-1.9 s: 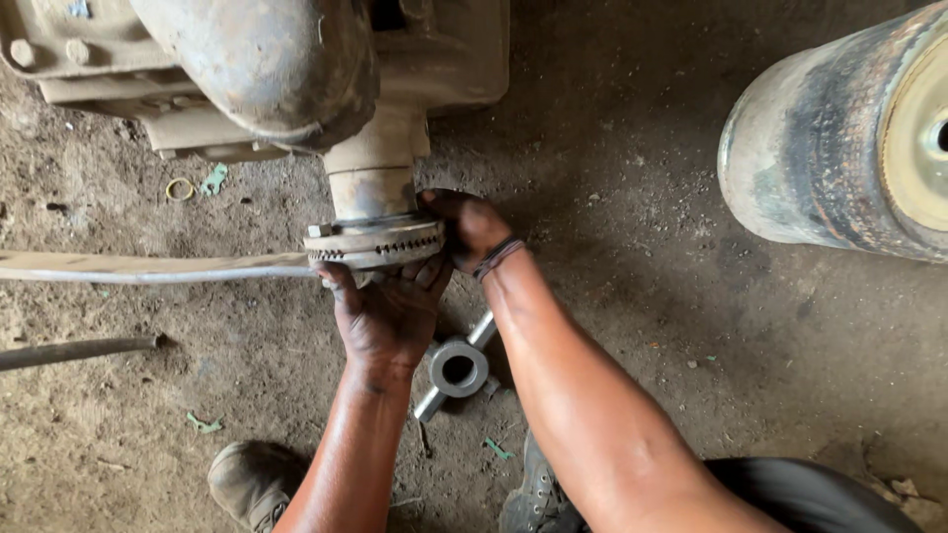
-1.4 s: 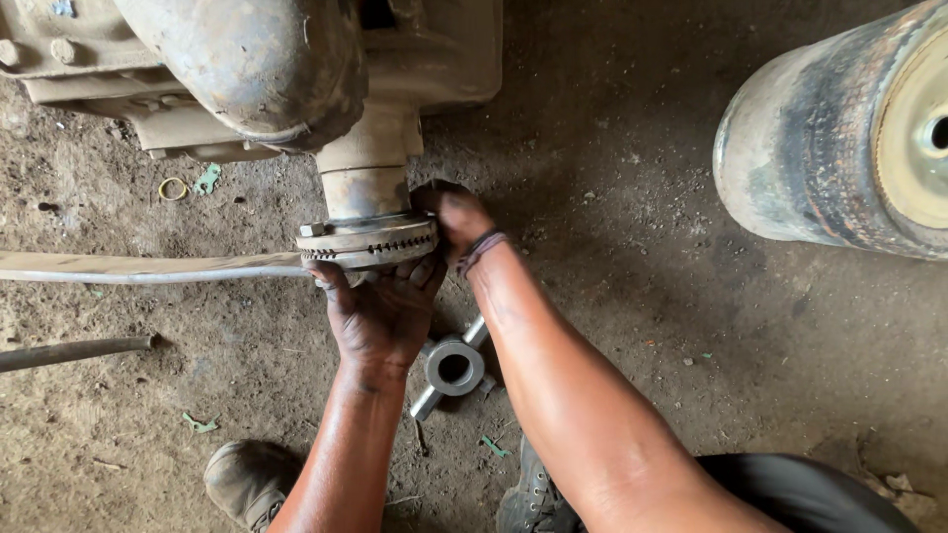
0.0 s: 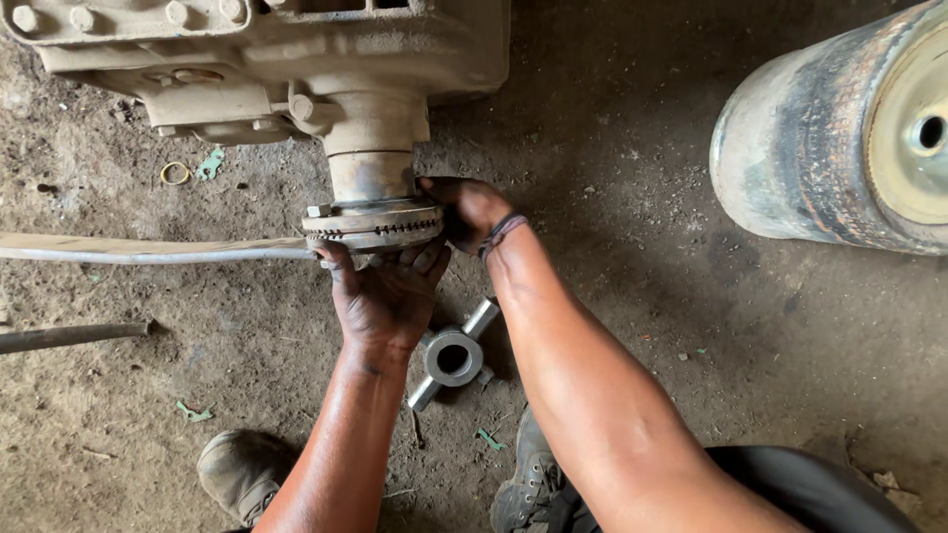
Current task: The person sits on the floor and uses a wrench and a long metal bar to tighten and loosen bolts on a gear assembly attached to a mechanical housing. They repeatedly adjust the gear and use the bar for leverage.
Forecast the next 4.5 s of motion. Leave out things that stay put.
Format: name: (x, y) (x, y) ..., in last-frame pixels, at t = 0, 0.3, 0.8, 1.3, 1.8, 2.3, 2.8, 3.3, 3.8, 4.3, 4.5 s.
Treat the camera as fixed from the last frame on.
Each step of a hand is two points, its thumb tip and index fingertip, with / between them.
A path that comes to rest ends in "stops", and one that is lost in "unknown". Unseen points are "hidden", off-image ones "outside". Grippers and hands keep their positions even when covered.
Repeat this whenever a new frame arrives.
cross-shaped steel spider with center hole: (452, 358) (452, 358) (452, 358) (452, 358) (419, 352) (410, 334) (383, 300) (373, 293) (361, 289) (351, 283) (343, 292)
short metal socket wrench: hidden hidden (401, 331) (401, 331) (383, 288) (360, 256) (333, 249) hidden hidden hidden hidden
left hand: (317, 247)/(391, 205) (314, 246)/(386, 202) (313, 238)/(406, 204) (355, 272)/(392, 253) (364, 261)/(349, 277) (381, 259)/(342, 244) (345, 235)/(347, 225) (299, 245)/(268, 253) (322, 238)/(337, 237) (295, 236)/(315, 237) (296, 231)/(319, 239)
right hand: (420, 182)/(415, 187) (434, 177)/(411, 180) (468, 165)/(457, 169) (483, 209)/(484, 222) (450, 330)/(478, 309) (443, 312)/(459, 309) (426, 281)/(433, 261) (415, 263)/(421, 254) (398, 269)/(410, 254) (405, 247)/(410, 234) (392, 249)/(391, 236)

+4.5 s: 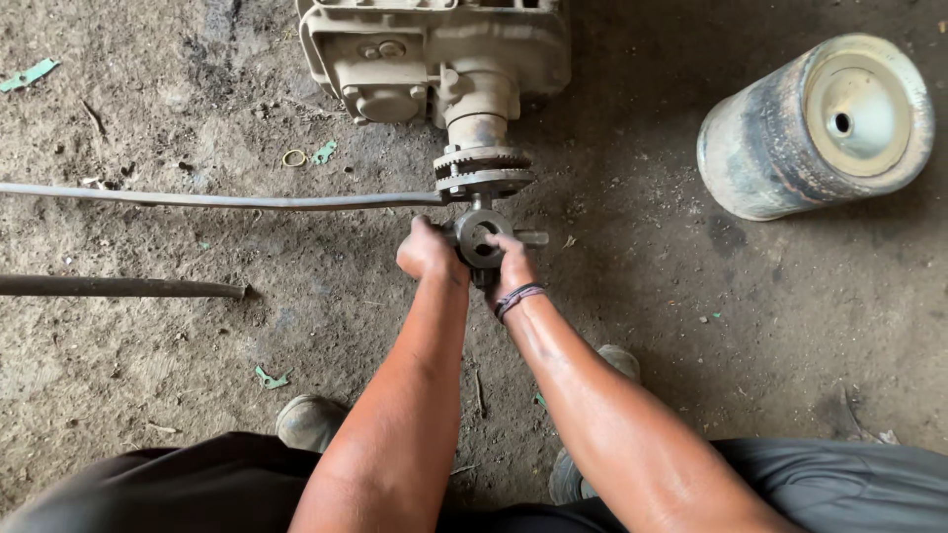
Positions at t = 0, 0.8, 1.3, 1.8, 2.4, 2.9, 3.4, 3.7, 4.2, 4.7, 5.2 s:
left hand: (423, 218)/(438, 225) (414, 213)/(434, 226) (423, 230)/(458, 233) (423, 231)/(472, 226) (433, 232)/(469, 227) stops
right hand: (490, 235)/(483, 232) (487, 252)/(478, 252) (475, 258)/(475, 250) (471, 258)/(475, 251) (465, 261)/(478, 253) (465, 258)/(481, 251) (472, 252)/(479, 248) stops

